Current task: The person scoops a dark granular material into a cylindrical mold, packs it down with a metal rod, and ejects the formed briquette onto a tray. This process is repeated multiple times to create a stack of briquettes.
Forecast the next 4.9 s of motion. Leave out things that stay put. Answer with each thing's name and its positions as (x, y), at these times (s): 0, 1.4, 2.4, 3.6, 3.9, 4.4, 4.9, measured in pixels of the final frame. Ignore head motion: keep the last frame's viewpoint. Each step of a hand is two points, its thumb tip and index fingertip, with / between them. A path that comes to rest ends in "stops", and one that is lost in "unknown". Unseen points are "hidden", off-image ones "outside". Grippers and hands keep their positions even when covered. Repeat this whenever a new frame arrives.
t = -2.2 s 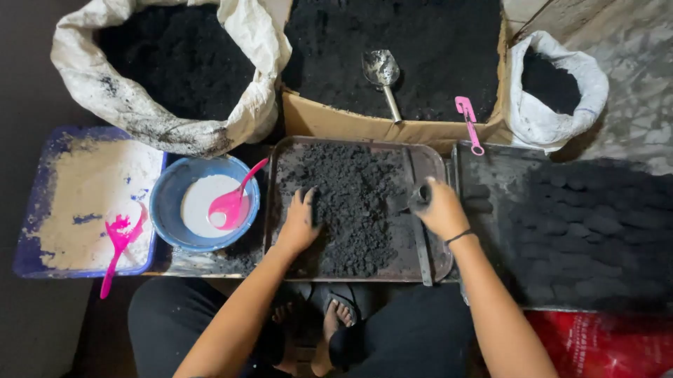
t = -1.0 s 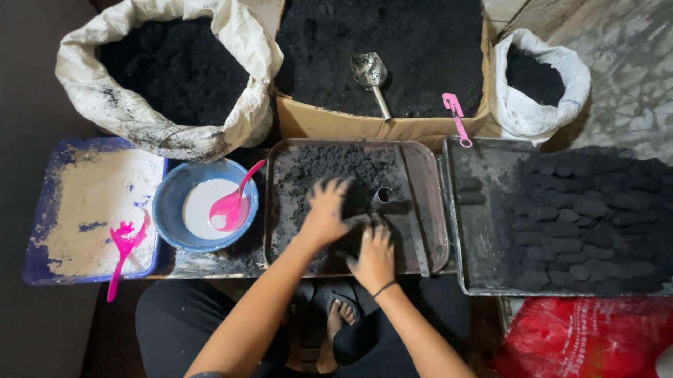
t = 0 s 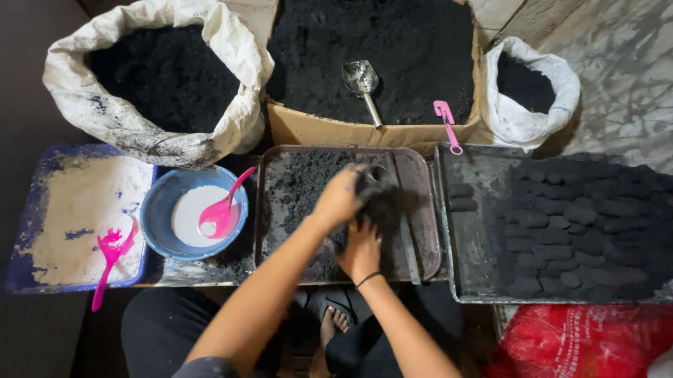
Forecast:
short cylindrical metal mold: (374, 176) (318, 185) (349, 198) (340, 200) (345, 201) stops
left hand: (376, 193)/(369, 168) (331, 194)/(317, 180) (346, 209)/(344, 190) (346, 213)/(342, 197) stops
right hand: (335, 251)/(352, 219) (332, 244)/(345, 202) (367, 232)/(379, 201) (350, 200)/(348, 175) (351, 198)/(350, 174) (364, 207)/(369, 189) (358, 254)/(352, 227)

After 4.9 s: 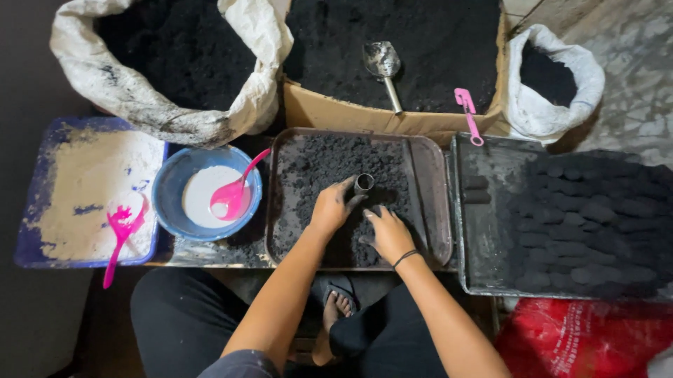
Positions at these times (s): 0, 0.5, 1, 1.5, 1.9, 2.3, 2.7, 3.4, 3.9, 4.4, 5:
right hand: (370, 239)/(366, 212) (376, 220)/(371, 208) (379, 184)/(375, 167) (381, 197)/(385, 173) (353, 229)/(369, 202) (373, 212)/(373, 203) (376, 186)/(377, 164) (373, 219)/(373, 194) (382, 185)/(387, 174) (367, 183)/(369, 172) (391, 181)/(389, 173)

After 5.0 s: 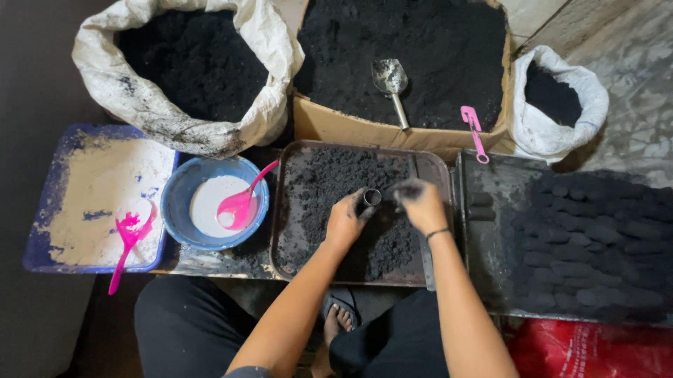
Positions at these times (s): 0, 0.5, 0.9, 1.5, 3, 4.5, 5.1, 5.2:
long gray metal rod: (422, 223) (422, 223) (420, 225) (481, 173) (399, 162) (433, 184) (367, 212) (379, 210)
left hand: (369, 210)/(363, 192) (371, 210)/(366, 191) (372, 209)/(366, 191) (370, 210)/(364, 190) (380, 203)/(379, 194) (383, 202)/(378, 194) (377, 206)/(376, 194) (378, 207)/(377, 192)
right hand: (397, 196)/(395, 188) (436, 251)/(422, 225) (429, 239)/(415, 234) (457, 164)/(475, 160) (377, 162)/(379, 185) (402, 169)/(405, 194) (350, 229)/(355, 218) (352, 226)/(358, 221)

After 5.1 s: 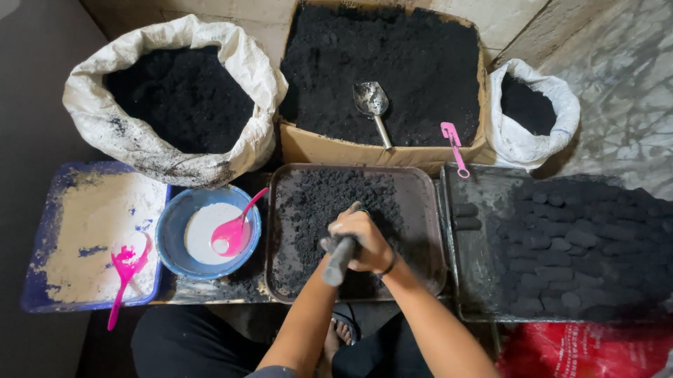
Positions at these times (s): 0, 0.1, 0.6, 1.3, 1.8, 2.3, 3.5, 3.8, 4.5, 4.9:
long gray metal rod: (345, 249) (356, 248) (431, 223) (399, 216) (381, 203) (393, 193) (375, 226) (371, 216) (404, 196) (392, 200)
left hand: (365, 225)/(364, 212) (365, 225)/(364, 211) (370, 223)/(365, 211) (366, 219)/(362, 218) (364, 207)/(365, 212) (370, 220)/(368, 215) (368, 217)/(366, 220) (369, 210)/(364, 219) (368, 222)/(366, 216) (373, 218)/(370, 211)
right hand: (336, 256)/(340, 244) (337, 254)/(343, 247) (404, 205)/(412, 222) (374, 198)/(380, 219) (354, 190)/(361, 209) (362, 185)/(372, 198) (356, 215)/(365, 222) (354, 204)/(362, 215) (374, 184)/(378, 193) (365, 191)/(368, 203)

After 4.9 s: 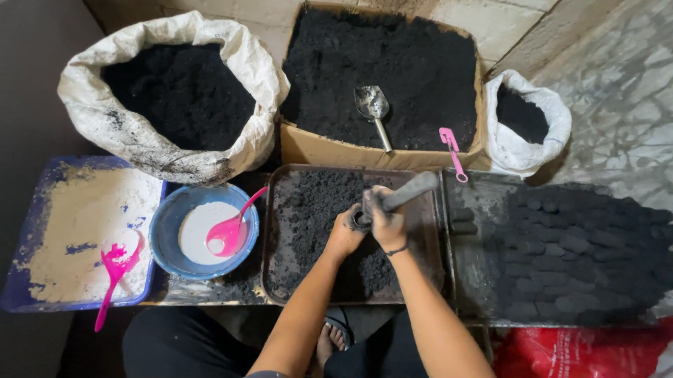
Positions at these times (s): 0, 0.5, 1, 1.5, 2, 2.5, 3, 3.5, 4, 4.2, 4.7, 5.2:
long gray metal rod: (393, 201) (387, 199) (388, 190) (403, 190) (386, 201) (387, 206) (391, 206) (400, 220) (389, 208) (383, 207) (393, 203) (399, 225)
right hand: (367, 191)/(370, 203) (362, 194)/(368, 210) (368, 183)/(372, 197) (377, 178)/(379, 197) (358, 191)/(364, 208) (358, 194)/(365, 211) (376, 185)/(373, 204) (377, 203)/(383, 220) (365, 193)/(374, 216) (357, 194)/(367, 215) (371, 190)/(376, 209) (369, 207)/(379, 230)

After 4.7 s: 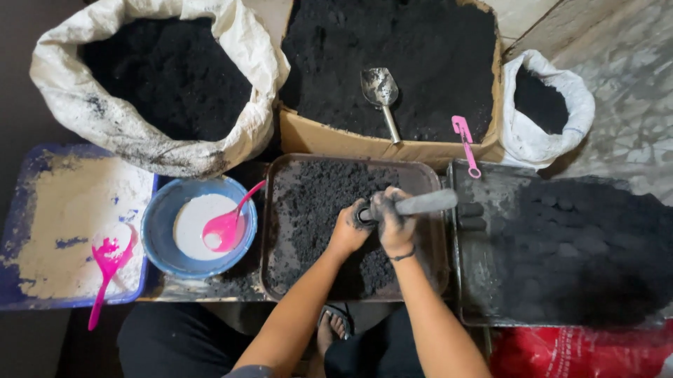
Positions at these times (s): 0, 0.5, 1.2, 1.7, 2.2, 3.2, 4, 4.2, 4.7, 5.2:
long gray metal rod: (404, 207) (410, 235) (397, 207) (410, 196) (383, 214) (396, 186) (394, 203) (400, 204) (399, 196) (398, 207)
right hand: (379, 193)/(385, 212) (378, 215)/(388, 239) (366, 194)/(380, 214) (383, 183)/(392, 205) (359, 200)/(367, 224) (369, 178)/(379, 200) (368, 193)/(373, 216) (370, 195)/(376, 214) (375, 188)/(385, 208) (371, 196)/(381, 215)

